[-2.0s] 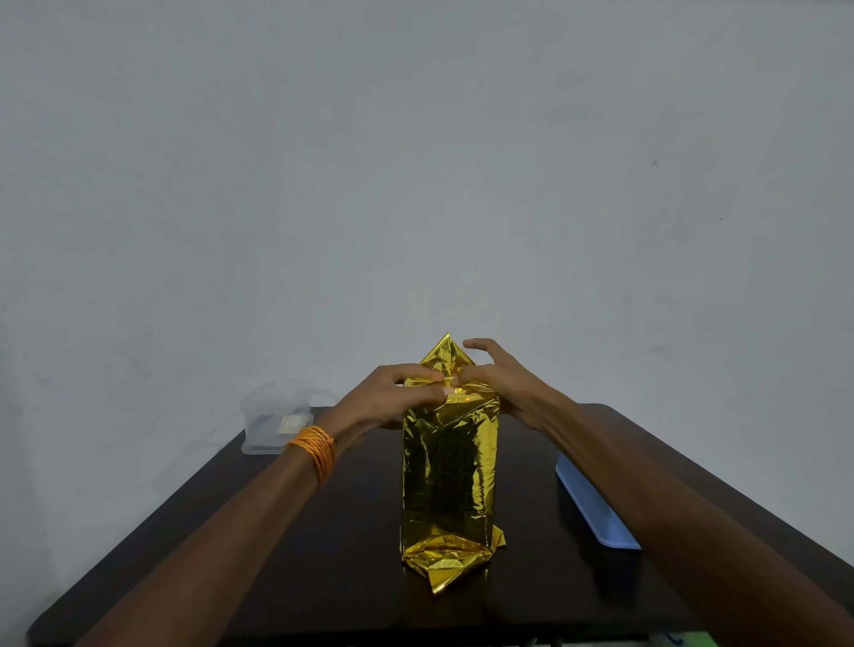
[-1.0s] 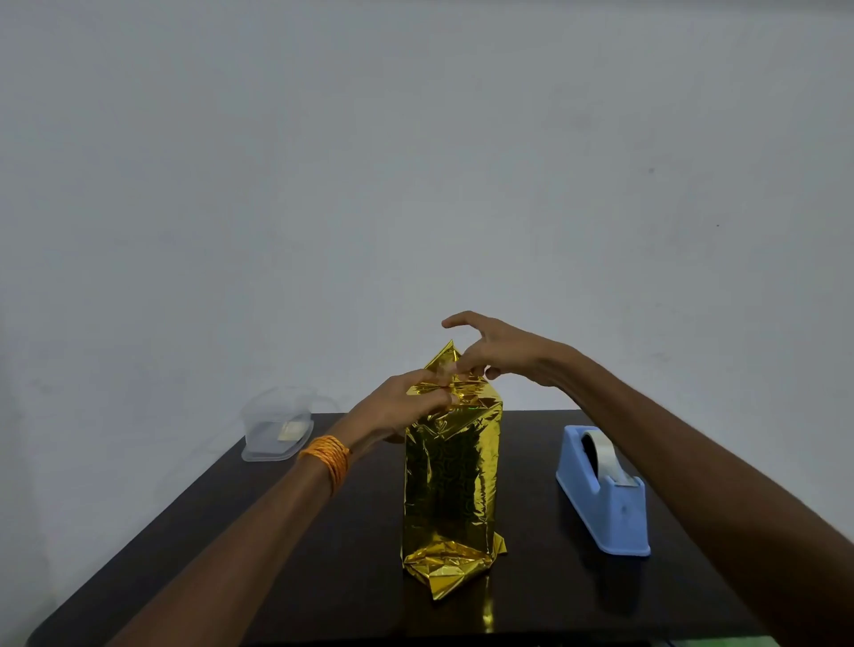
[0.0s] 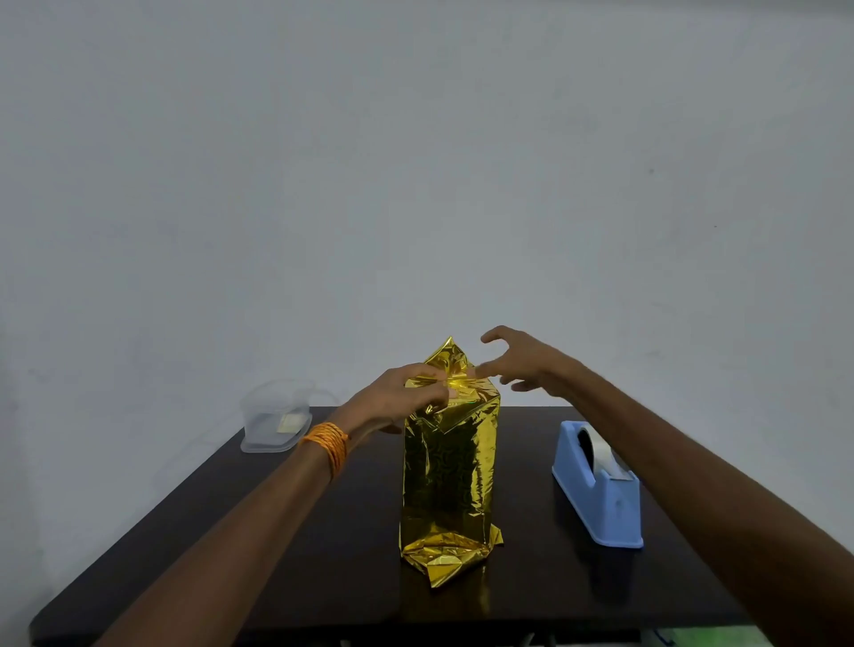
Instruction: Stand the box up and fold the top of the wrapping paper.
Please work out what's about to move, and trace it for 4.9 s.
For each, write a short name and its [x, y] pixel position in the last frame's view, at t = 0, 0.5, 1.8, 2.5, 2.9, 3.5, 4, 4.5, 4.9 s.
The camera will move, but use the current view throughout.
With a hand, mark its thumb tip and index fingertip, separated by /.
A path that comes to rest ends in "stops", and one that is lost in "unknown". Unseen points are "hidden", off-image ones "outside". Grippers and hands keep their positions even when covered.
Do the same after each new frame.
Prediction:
left hand: [455, 386]/[450, 373] [446, 359]/[441, 349] [393, 349]/[387, 335] [579, 424]/[591, 418] [617, 507]/[592, 496] [620, 505]/[592, 496] [614, 509]/[588, 486] [573, 389]/[578, 367] [459, 284]/[471, 272]
right hand: [469, 369]/[480, 343] [463, 383]/[468, 374] [468, 358]/[481, 357] [632, 445]/[649, 464] [606, 471]/[616, 476] [620, 481]/[633, 489] [632, 505]/[640, 527] [604, 432]/[613, 395] [464, 418]/[476, 338]

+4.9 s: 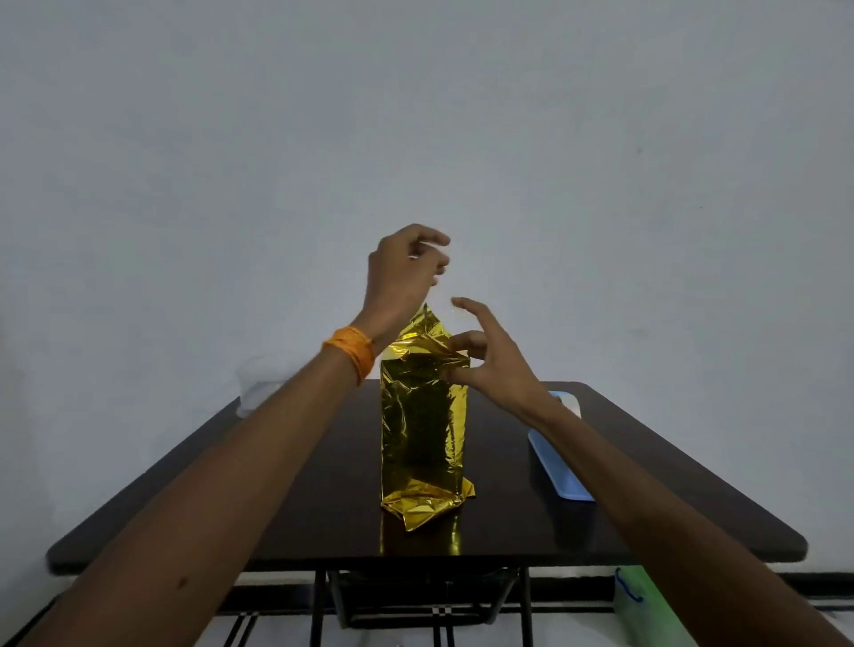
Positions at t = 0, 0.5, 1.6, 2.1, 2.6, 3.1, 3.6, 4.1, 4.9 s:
left hand: [434, 253]/[446, 243] [416, 364]/[408, 351] [418, 340]/[406, 312] [412, 336]/[398, 304] [410, 333]/[408, 318] [388, 324]/[399, 323] [380, 340]/[397, 326] [390, 339]/[406, 347] [413, 345]/[404, 350]
right hand: [439, 379]/[452, 306] [438, 357]/[453, 307] [435, 337]/[456, 300] [416, 311]/[432, 279] [412, 307]/[425, 267] [412, 313]/[424, 271] [409, 332]/[417, 289] [413, 343]/[417, 302] [440, 350]/[465, 317]

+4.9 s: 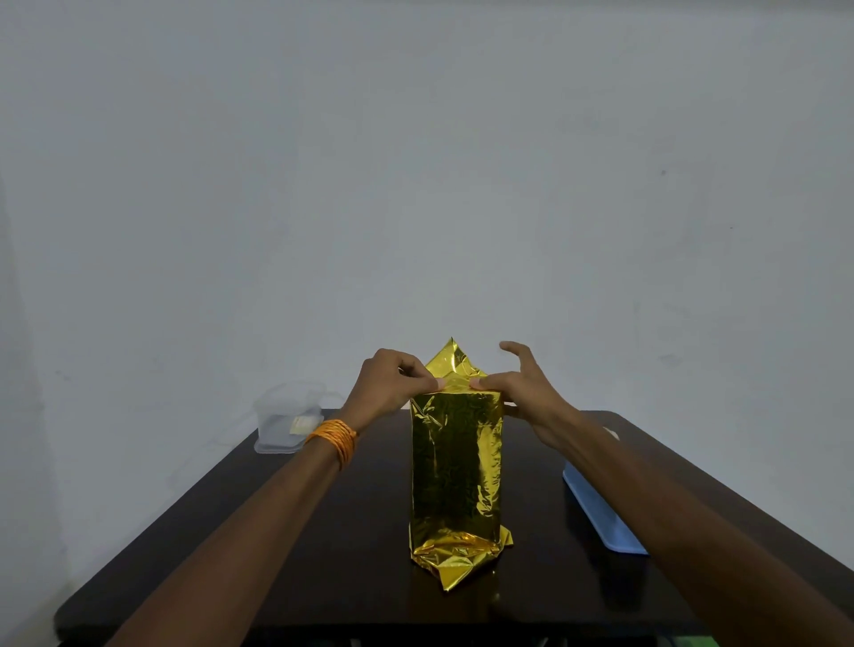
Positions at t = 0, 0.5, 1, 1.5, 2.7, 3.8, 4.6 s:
left hand: [442, 381]/[432, 386] [450, 382]/[437, 387] [441, 386]/[440, 378] [441, 381]/[442, 379] [442, 379]/[443, 380] [443, 382]/[442, 373] [439, 382]/[454, 381]
right hand: [470, 386]/[494, 349] [472, 390]/[492, 355] [469, 389]/[489, 354] [496, 357]/[511, 343] [463, 372]/[446, 334] [464, 384]/[453, 337] [491, 382]/[486, 392]

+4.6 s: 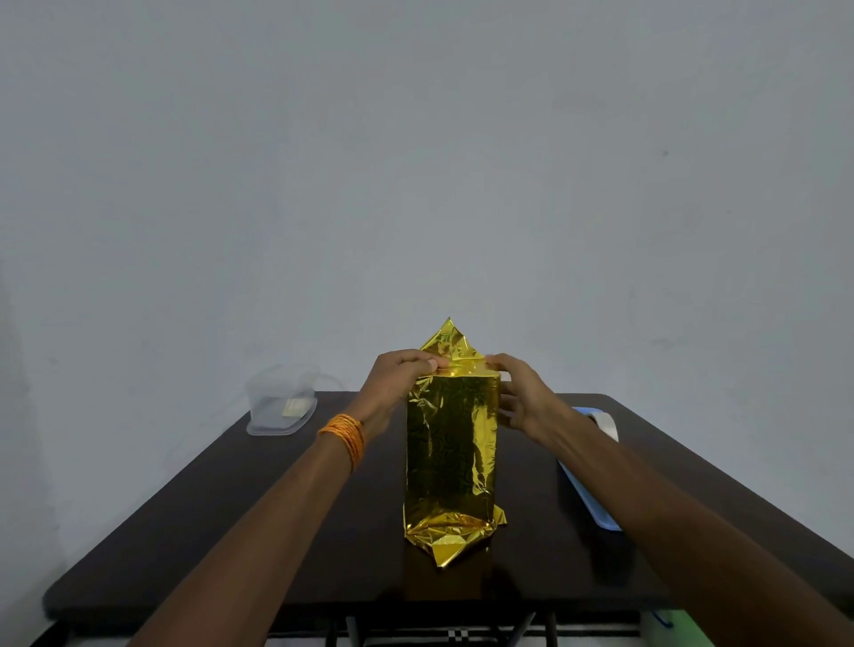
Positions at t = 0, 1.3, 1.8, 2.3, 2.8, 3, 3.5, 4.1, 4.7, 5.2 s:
left hand: [434, 362]/[449, 361] [628, 489]/[604, 481] [629, 487]/[603, 478] [580, 476]/[588, 449] [586, 410]/[582, 411] [560, 396]/[561, 394] [448, 325]/[435, 326] [441, 359]/[432, 354] [424, 338]/[411, 344] [428, 347]/[425, 360]
right hand: [486, 363]/[481, 373] [609, 446]/[615, 456] [629, 470]/[640, 488] [654, 469]/[639, 487] [622, 390]/[576, 427] [599, 372]/[554, 412] [479, 362]/[495, 345] [472, 366]/[481, 354] [475, 369]/[486, 357] [480, 370]/[494, 354]

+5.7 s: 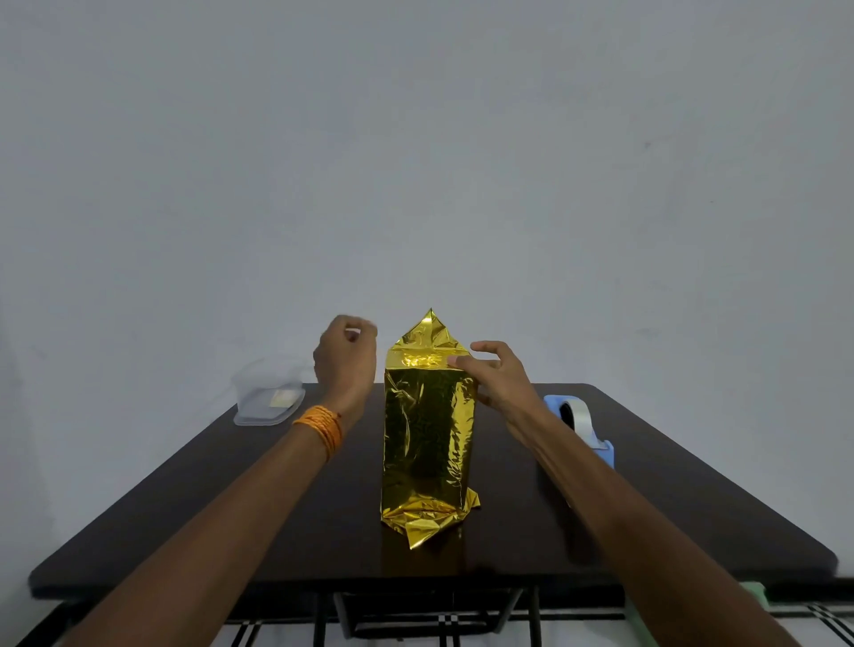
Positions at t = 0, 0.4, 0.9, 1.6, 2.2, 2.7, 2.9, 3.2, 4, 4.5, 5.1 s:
box wrapped in gold foil paper: [428, 436] [427, 430] [427, 430] [427, 430] [427, 430] [427, 430] [427, 430] [423, 432] [441, 433] stops
left hand: [368, 323]/[369, 327] [530, 349]/[541, 344] [594, 479]/[566, 472] [593, 474]/[572, 456] [592, 473]/[572, 453] [536, 361]/[548, 338] [465, 296]/[476, 280] [402, 320]/[391, 312] [400, 361]/[395, 347] [420, 360]/[420, 359] [425, 352]/[426, 359]
right hand: [450, 355]/[469, 344] [545, 359]/[545, 358] [591, 438]/[600, 456] [588, 429]/[594, 447] [603, 481]/[613, 501] [550, 397]/[547, 369] [482, 361]/[488, 321] [443, 360]/[454, 326] [418, 368]/[450, 301] [453, 368]/[466, 299] [459, 348]/[478, 313]

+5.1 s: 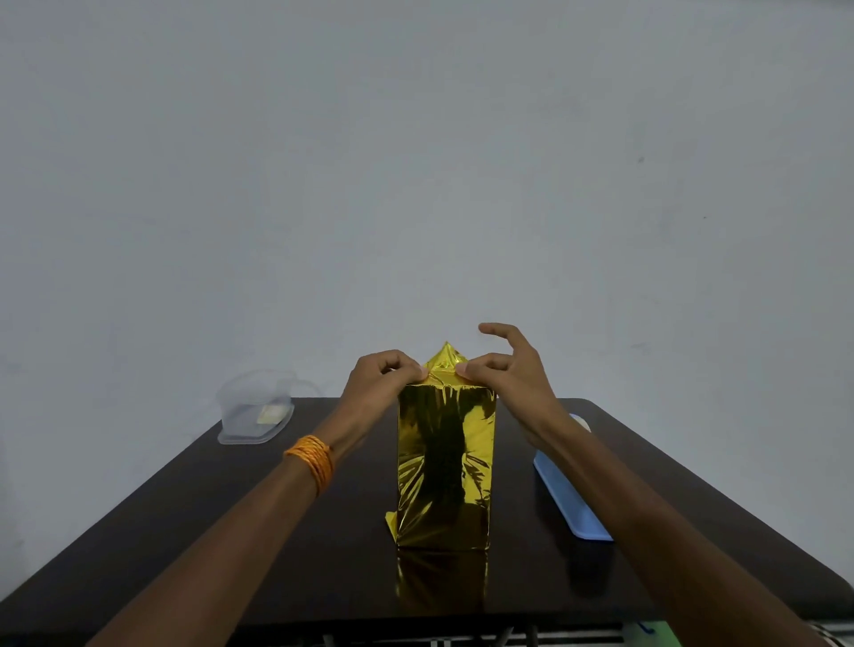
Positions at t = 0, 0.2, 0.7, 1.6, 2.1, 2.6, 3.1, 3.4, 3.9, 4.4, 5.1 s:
left hand: [423, 370]/[424, 378] [414, 372]/[419, 353] [406, 369]/[433, 372] [492, 414]/[461, 378] [495, 419]/[462, 382] [491, 422]/[460, 384] [489, 424]/[460, 384] [488, 424]/[461, 382] stops
right hand: [459, 366]/[478, 329] [454, 373]/[474, 326] [464, 364]/[476, 333] [462, 376]/[477, 346] [478, 346]/[488, 338] [473, 330]/[466, 333] [480, 339]/[473, 341] [457, 351]/[449, 350] [445, 351]/[427, 320] [439, 360]/[424, 318] [450, 363]/[467, 391]

